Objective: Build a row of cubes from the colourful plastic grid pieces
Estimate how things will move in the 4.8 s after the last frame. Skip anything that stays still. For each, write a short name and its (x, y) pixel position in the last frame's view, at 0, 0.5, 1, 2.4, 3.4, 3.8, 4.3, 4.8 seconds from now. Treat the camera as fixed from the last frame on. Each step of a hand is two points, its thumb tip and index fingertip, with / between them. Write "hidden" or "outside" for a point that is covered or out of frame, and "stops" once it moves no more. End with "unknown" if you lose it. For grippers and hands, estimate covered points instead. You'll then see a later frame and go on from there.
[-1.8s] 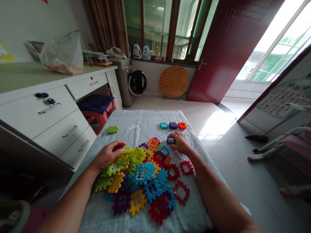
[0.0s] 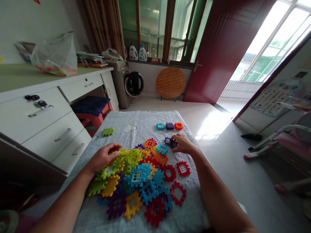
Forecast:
purple frame piece: (171, 142) (169, 141) (168, 140) (171, 124) stops
left hand: (122, 152)/(122, 147) (122, 152)/(122, 148) (122, 152)/(122, 147) (123, 151)/(124, 147) (121, 153)/(120, 149) (127, 162)/(129, 148) (124, 152)/(124, 147) (128, 153)/(131, 153)
right hand: (173, 151)/(171, 140) (167, 145)/(167, 136) (166, 145)/(167, 136) (170, 130)/(170, 123) (165, 141)/(161, 131) (161, 164)/(154, 152) (163, 153)/(158, 153) (145, 161)/(137, 158)

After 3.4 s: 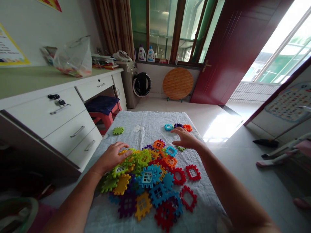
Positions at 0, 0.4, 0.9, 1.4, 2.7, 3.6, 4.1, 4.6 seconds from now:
left hand: (132, 152)/(130, 148) (138, 163)/(138, 148) (134, 152)/(134, 147) (139, 153)/(141, 153) (130, 150)/(130, 148) stops
right hand: (174, 143)/(170, 132) (170, 167)/(164, 154) (173, 155)/(168, 155) (156, 162)/(148, 158) (156, 162)/(148, 159) (174, 145)/(171, 144) (173, 145)/(172, 143) (171, 151)/(172, 142)

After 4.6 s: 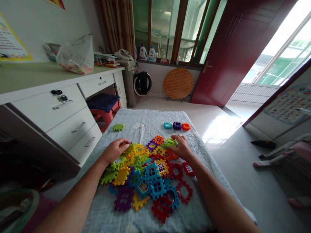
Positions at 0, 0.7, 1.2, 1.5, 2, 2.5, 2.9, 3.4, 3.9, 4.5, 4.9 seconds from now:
lime green frame piece: (171, 143) (170, 144) (160, 125) stops
right hand: (170, 147)/(170, 139) (170, 148)/(169, 139) (160, 130)/(159, 120) (159, 132)/(157, 121) (159, 130)/(157, 119) (168, 128)/(165, 119) (168, 129)/(163, 119) (160, 131)/(156, 121) (169, 123)/(167, 113) (159, 130)/(156, 120) (162, 126)/(160, 117)

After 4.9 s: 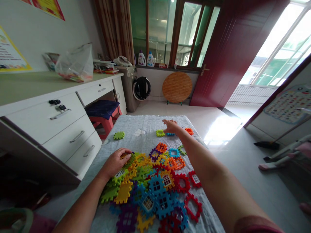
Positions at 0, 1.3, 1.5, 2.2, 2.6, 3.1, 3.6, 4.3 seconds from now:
light blue frame piece: (174, 153) (174, 153) (174, 153) (174, 153) (179, 149) (177, 151) hidden hidden
right hand: (164, 133)/(162, 122) (185, 155)/(182, 147) (185, 155)/(181, 146) (178, 159)/(173, 155) (183, 155)/(176, 144) (181, 157)/(174, 145) (167, 162)/(163, 155) (173, 151)/(172, 145)

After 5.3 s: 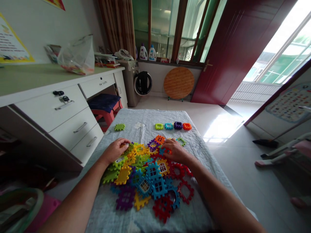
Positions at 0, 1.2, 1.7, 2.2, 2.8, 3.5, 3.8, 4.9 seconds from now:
orange frame piece: hidden (171, 151) (177, 150) (178, 150) (183, 152) (183, 152) (183, 151) (188, 141)
left hand: (129, 145)/(130, 144) (130, 146)/(130, 144) (130, 146)/(130, 144) (130, 146)/(130, 144) (130, 146)/(130, 144) (130, 145)/(130, 144) (130, 145)/(130, 144) (138, 145)/(138, 139)
right hand: (165, 153)/(161, 150) (169, 154)/(164, 143) (180, 142)/(176, 137) (180, 157)/(176, 146) (182, 144)/(180, 144) (183, 157)/(186, 149) (182, 155)/(187, 151) (187, 146)/(189, 141)

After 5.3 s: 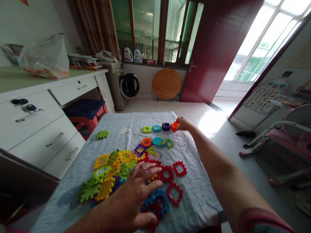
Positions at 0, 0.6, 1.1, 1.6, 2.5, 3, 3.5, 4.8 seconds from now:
red piece with white window: (180, 168) (180, 168) (180, 168) (177, 168) (172, 168) (173, 170) stops
red frame piece: (174, 194) (174, 194) (174, 194) (171, 183) (158, 175) stops
left hand: (151, 221)/(164, 187) (154, 223)/(169, 193) (155, 203)/(162, 180) (137, 168)/(140, 159) (141, 182)/(146, 173) (117, 151)/(116, 146) (117, 155)/(119, 147) (117, 155)/(119, 148)
right hand: (176, 129)/(176, 123) (175, 130)/(172, 123) (176, 148)/(172, 132) (173, 195)/(166, 167) (168, 154)/(166, 151) (158, 173)/(156, 168) (143, 143)/(139, 140) (170, 151)/(165, 144)

